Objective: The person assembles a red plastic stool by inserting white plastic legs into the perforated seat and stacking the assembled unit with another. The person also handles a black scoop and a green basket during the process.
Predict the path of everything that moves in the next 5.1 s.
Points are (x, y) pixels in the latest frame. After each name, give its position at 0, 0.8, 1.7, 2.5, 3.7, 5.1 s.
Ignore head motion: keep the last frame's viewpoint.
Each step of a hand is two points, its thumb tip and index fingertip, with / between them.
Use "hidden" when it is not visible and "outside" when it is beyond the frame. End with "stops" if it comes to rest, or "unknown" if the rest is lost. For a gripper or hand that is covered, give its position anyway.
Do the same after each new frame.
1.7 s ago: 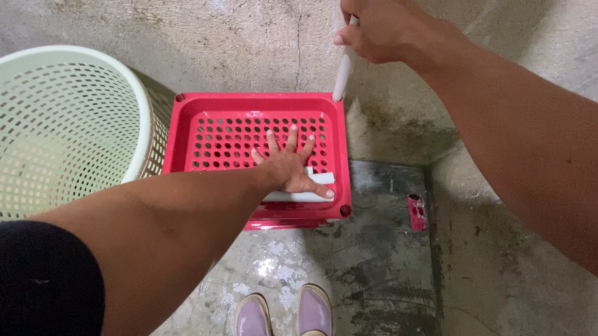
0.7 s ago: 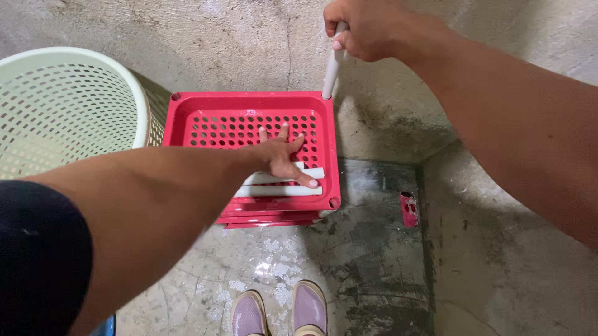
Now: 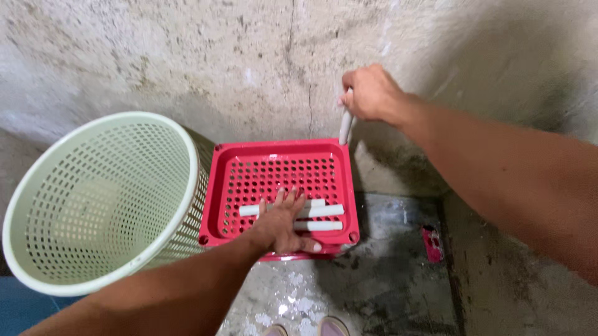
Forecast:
red perforated plastic tiered rack: (280, 192) (280, 192) (280, 192) (280, 192) outside outside
white plastic tube leg: (348, 117) (339, 132) (330, 123) (299, 185) (305, 253) outside
left hand: (318, 254)/(303, 193) (294, 248)/(270, 185) (286, 251)/(266, 191) (256, 253)/(237, 199) outside outside
right hand: (339, 100)/(349, 96) (337, 121)/(336, 113) (349, 105)/(349, 105) (336, 182)/(331, 168) (360, 248)/(350, 206) (281, 335)/(258, 310)

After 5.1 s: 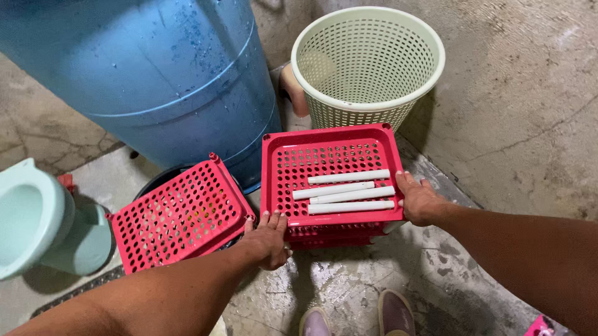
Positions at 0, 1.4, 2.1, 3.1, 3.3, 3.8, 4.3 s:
left hand: (289, 251)/(282, 214) (322, 256)/(295, 223) (322, 258)/(294, 226) (287, 226)/(263, 222) (294, 231)/(289, 238) (294, 236)/(295, 240) (292, 233)/(297, 238)
right hand: (402, 203)/(400, 175) (402, 184)/(390, 151) (394, 178)/(380, 146) (393, 168)/(382, 145) (388, 166)/(388, 169) (387, 177)/(393, 175) (387, 177)/(390, 178)

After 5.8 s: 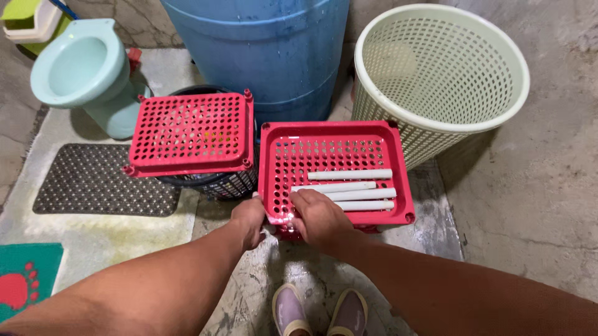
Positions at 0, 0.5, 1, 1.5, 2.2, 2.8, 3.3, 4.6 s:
red perforated plastic tiered rack: (334, 174) (331, 187) stops
white plastic tube leg: (349, 175) (352, 186) stops
left hand: (257, 195)/(270, 206) (266, 186)/(253, 175) (269, 198)/(246, 161) (273, 231)/(244, 178) (288, 237)/(257, 182) (253, 212)/(228, 153) (235, 206)/(217, 140) (269, 194)/(240, 154)
right hand: (294, 226)/(293, 200) (305, 226)/(309, 187) (333, 241)/(349, 178) (368, 276)/(392, 195) (395, 280)/(416, 203) (384, 241)/(409, 173) (375, 246)/(409, 181) (400, 208)/(429, 174)

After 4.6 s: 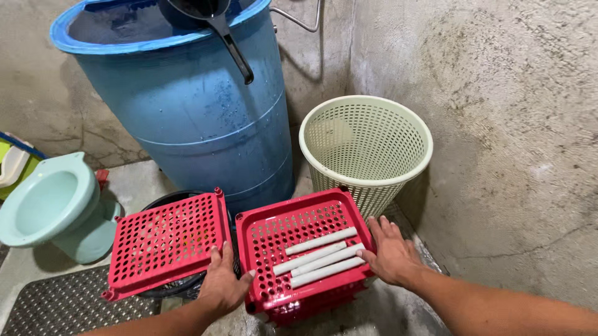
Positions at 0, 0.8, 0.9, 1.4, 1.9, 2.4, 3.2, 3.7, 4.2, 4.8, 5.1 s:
red perforated plastic tiered rack: (304, 248) (302, 239) (303, 241) (303, 257) (268, 236) (169, 164) outside outside outside outside outside
white plastic tube leg: (321, 241) (318, 233) (319, 235) (322, 248) (296, 227) (216, 145) (21, 87) outside outside (1, 113) (7, 125)
left hand: (252, 270)/(221, 240) (253, 269)/(247, 265) (252, 270)/(251, 267) (236, 286)/(237, 282) (156, 273)/(150, 278) outside outside outside outside outside outside
right hand: (361, 253)/(375, 218) (361, 241)/(361, 237) (364, 243)/(362, 240) (377, 255)/(371, 249) (375, 229)/(370, 226) (345, 135)/(346, 143) (164, 73)/(180, 96) (76, 91)/(101, 110) (80, 105)/(95, 121) (102, 107)/(121, 123) (117, 117)/(132, 118)

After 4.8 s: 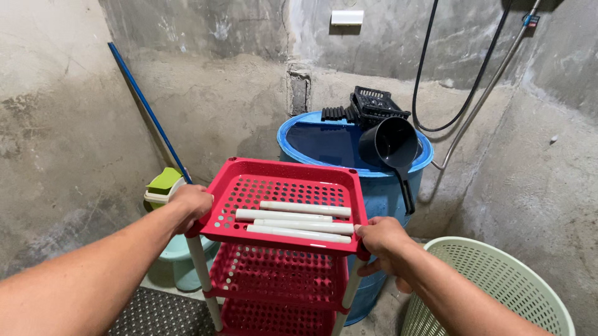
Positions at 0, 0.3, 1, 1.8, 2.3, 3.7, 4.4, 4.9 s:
red perforated plastic tiered rack: (284, 208) (282, 213) (288, 198) (279, 191) (279, 188) (278, 184) stops
white plastic tube leg: (306, 208) (305, 215) (311, 199) (297, 191) (295, 188) (301, 180) (295, 179) (295, 182)
left hand: (213, 198)/(214, 197) (213, 189)/(215, 192) (223, 178)/(226, 182) (220, 170)/(221, 177) (227, 178)/(220, 177) (249, 172)/(243, 150) (242, 166)/(238, 150) (243, 163)/(248, 148)
right hand: (356, 226)/(355, 234) (356, 231)/(355, 230) (357, 221)/(354, 224) (351, 205)/(352, 209) (346, 200)/(351, 204) (346, 184)/(374, 172) (345, 187)/(369, 178) (342, 201)/(373, 195)

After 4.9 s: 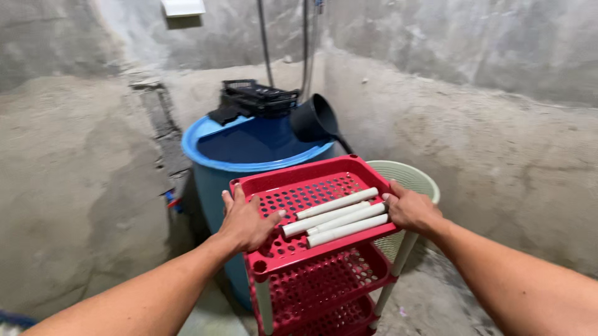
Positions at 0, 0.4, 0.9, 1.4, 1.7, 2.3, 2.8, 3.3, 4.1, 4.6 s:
red perforated plastic tiered rack: (313, 213) (322, 213) (331, 217) (327, 210) (318, 203) (320, 196) (325, 195) (309, 204) (311, 203) (320, 206)
white plastic tube leg: (336, 203) (345, 213) (358, 219) (343, 213) (332, 204) (329, 194) (331, 196) (316, 202) stops
left hand: (282, 214)/(255, 199) (284, 198)/(270, 178) (293, 194)/(281, 186) (281, 209)/(280, 193) (284, 211)/(278, 190) (291, 214)/(288, 187) (294, 209)/(290, 176) (261, 217)/(261, 199) (249, 227)/(254, 214) (255, 227)/(254, 219)
right hand: (386, 196)/(392, 180) (396, 222)/(416, 211) (404, 228)/(428, 227) (372, 214)/(393, 203) (366, 209)/(388, 195) (362, 218)/(384, 211) (361, 224)/(380, 229) (359, 226)/(381, 222) (354, 223)/(374, 236) (293, 216)/(311, 201)

